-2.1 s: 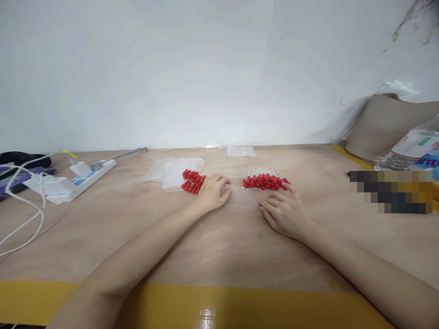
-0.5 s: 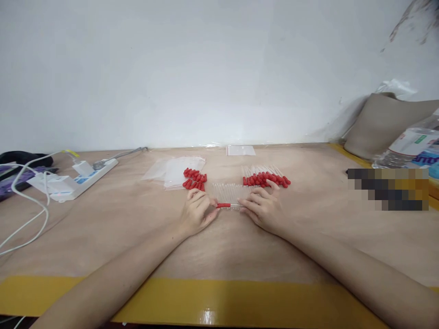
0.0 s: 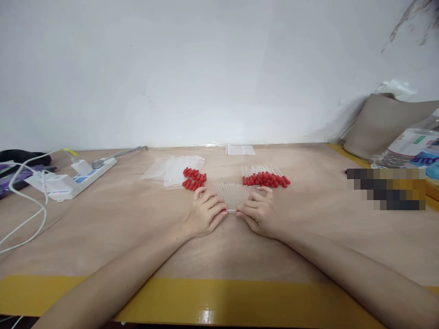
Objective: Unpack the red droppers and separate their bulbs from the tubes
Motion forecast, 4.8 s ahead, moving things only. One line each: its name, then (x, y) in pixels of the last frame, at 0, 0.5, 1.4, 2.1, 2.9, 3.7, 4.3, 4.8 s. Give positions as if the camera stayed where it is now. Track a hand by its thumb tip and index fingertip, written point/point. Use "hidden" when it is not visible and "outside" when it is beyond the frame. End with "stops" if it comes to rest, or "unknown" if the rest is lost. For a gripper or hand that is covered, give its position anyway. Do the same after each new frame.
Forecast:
red dropper bulb: (225, 212) (223, 216) (174, 177) (183, 182) hidden hidden hidden hidden
clear dropper tube: (232, 211) (232, 216) (247, 186) hidden hidden hidden hidden hidden
red dropper bulb: hidden hidden hidden hidden hidden hidden (234, 167) (214, 196)
clear dropper tube: hidden hidden hidden hidden hidden hidden (229, 153) (227, 194)
left hand: (225, 212)/(227, 209) (222, 215)/(224, 218) (177, 176)/(175, 171) (183, 179)/(183, 176) (182, 177)/(181, 172) (245, 177)/(242, 177) (237, 172)/(235, 166) (214, 198)/(217, 195)
right hand: (238, 211)/(238, 212) (244, 214)/(238, 216) (257, 192)/(252, 193) (244, 207)/(243, 200) (245, 207)/(243, 201) (247, 207)/(244, 203) (251, 204)/(246, 198) (234, 197)/(230, 188)

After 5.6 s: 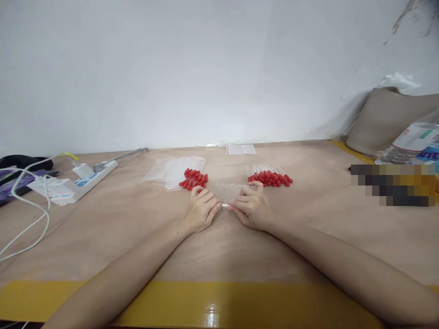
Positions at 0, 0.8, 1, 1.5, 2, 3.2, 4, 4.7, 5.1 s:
red dropper bulb: (219, 206) (202, 189) (180, 172) (181, 183) (181, 182) hidden hidden hidden hidden
clear dropper tube: (226, 206) (237, 189) (241, 182) (247, 188) hidden hidden hidden hidden hidden
red dropper bulb: hidden hidden hidden hidden hidden (252, 175) (242, 172) (224, 205) (229, 210)
clear dropper tube: hidden hidden hidden hidden hidden hidden (252, 163) (235, 206) (234, 210)
left hand: (220, 203)/(220, 206) (198, 189)/(203, 193) (180, 175)/(184, 172) (183, 178)/(181, 178) (174, 170)/(177, 173) (257, 182)/(255, 175) (242, 176)/(245, 172) (227, 209)/(231, 201) (230, 211)/(229, 211)
right hand: (230, 206)/(232, 207) (250, 192)/(240, 191) (252, 188)/(245, 182) (253, 192)/(251, 195) (242, 204)/(248, 198) (270, 175)/(266, 179) (266, 175)/(265, 176) (238, 205)/(238, 207) (237, 210)/(238, 211)

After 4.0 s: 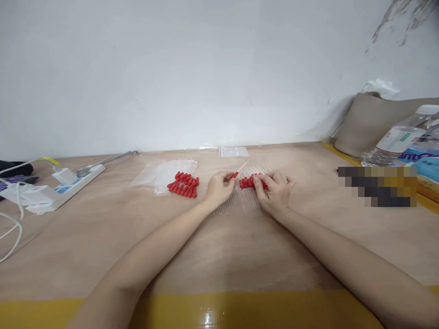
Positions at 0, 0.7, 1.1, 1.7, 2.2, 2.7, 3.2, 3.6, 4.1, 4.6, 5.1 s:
red dropper bulb: (233, 175) (213, 211) (220, 216) (185, 195) (163, 182) (165, 184) hidden hidden hidden hidden hidden
clear dropper tube: (243, 166) (225, 212) (224, 216) (223, 214) (243, 192) (241, 193) hidden hidden hidden hidden hidden
red dropper bulb: hidden hidden hidden hidden hidden hidden hidden hidden (256, 177) (230, 195) (231, 200)
left hand: (233, 180)/(236, 175) (217, 215)/(221, 206) (220, 217)/(220, 216) (208, 213)/(207, 223) (165, 182)/(169, 176) (169, 184)/(170, 181) (171, 184)/(170, 182) (180, 188)/(180, 186) (181, 188)/(182, 187) (213, 201)/(217, 191) (218, 202)/(219, 199)
right hand: (256, 179)/(256, 180) (228, 210)/(229, 212) (227, 216)/(229, 217) (238, 211)/(230, 214) (251, 195)/(248, 194) (248, 199)/(246, 201) (247, 196)/(247, 199) (258, 179)/(259, 175) (258, 177)/(257, 173) (235, 199)/(228, 193) (228, 203)/(227, 199)

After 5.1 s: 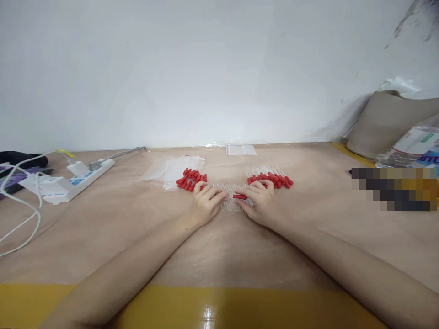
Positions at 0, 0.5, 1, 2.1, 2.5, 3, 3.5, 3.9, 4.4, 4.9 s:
red dropper bulb: (240, 196) (221, 186) hidden (223, 208) (183, 171) (185, 183) hidden hidden hidden hidden
clear dropper tube: (229, 196) (234, 192) (232, 194) (232, 208) (252, 183) (255, 192) hidden hidden hidden hidden
red dropper bulb: hidden hidden hidden hidden hidden hidden hidden hidden (250, 169) (224, 202)
clear dropper tube: hidden hidden hidden hidden hidden hidden hidden hidden (257, 158) (241, 202)
left hand: (226, 198)/(228, 195) (230, 195)/(234, 190) (226, 196)/(229, 193) (219, 201)/(218, 212) (182, 175)/(186, 169) (190, 181)/(190, 180) (214, 174)/(213, 173) (272, 173)/(259, 177) (250, 169)/(246, 174) (224, 205)/(220, 204)
right hand: (237, 199)/(236, 195) (232, 197)/(230, 190) (237, 197)/(235, 197) (249, 206)/(237, 208) (258, 186)/(253, 183) (261, 197)/(259, 199) (252, 210)/(252, 201) (250, 211)/(250, 200) (254, 205)/(256, 195) (249, 206)/(246, 199)

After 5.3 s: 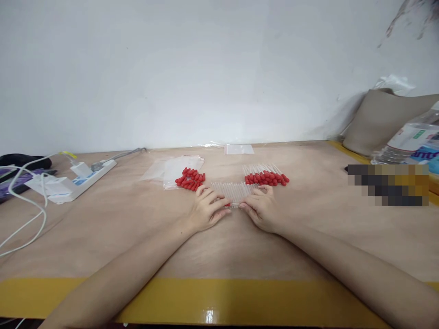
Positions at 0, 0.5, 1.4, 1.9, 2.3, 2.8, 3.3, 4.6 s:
red dropper bulb: (228, 206) (225, 212) (174, 170) hidden hidden hidden hidden hidden
clear dropper tube: (235, 206) (232, 212) (254, 185) (254, 192) hidden hidden hidden hidden
red dropper bulb: hidden hidden hidden hidden hidden hidden (227, 164) (226, 211)
clear dropper tube: hidden hidden hidden hidden hidden hidden (237, 156) (233, 212)
left hand: (228, 209)/(229, 202) (224, 209)/(224, 213) (177, 173)/(174, 170) (174, 162)/(174, 169) (226, 176)/(223, 178) (249, 179)/(245, 179) (231, 165)/(230, 164) (225, 209)/(225, 216)
right hand: (242, 204)/(242, 209) (241, 212)/(240, 211) (264, 189)/(258, 185) (256, 195)/(254, 191) (252, 197)/(253, 193) (251, 214)/(251, 196) (253, 202)/(252, 186) (241, 212)/(240, 212)

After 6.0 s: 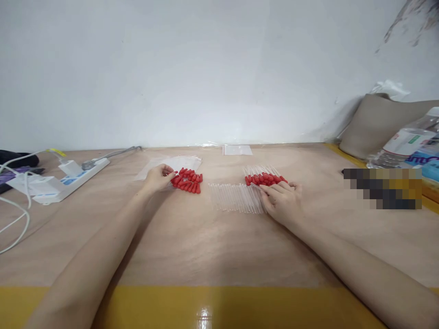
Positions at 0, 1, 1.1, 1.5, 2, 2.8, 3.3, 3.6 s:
red dropper bulb: hidden hidden hidden (250, 179) (217, 196) (226, 208) (224, 213) hidden
clear dropper tube: hidden hidden hidden hidden (236, 187) (232, 208) (232, 213) (238, 205)
left hand: (175, 174)/(172, 173) (248, 179)/(243, 179) (253, 182)/(246, 180) (252, 180)/(246, 182) (214, 199)/(212, 197) (226, 213)/(229, 206) (224, 213)/(224, 214) (213, 208)/(213, 213)
right hand: (264, 191)/(260, 188) (246, 206)/(248, 197) (246, 207)/(247, 197) (246, 207)/(247, 198) (250, 200)/(255, 178) (241, 208)/(241, 211) (242, 213)/(241, 213) (253, 206)/(248, 208)

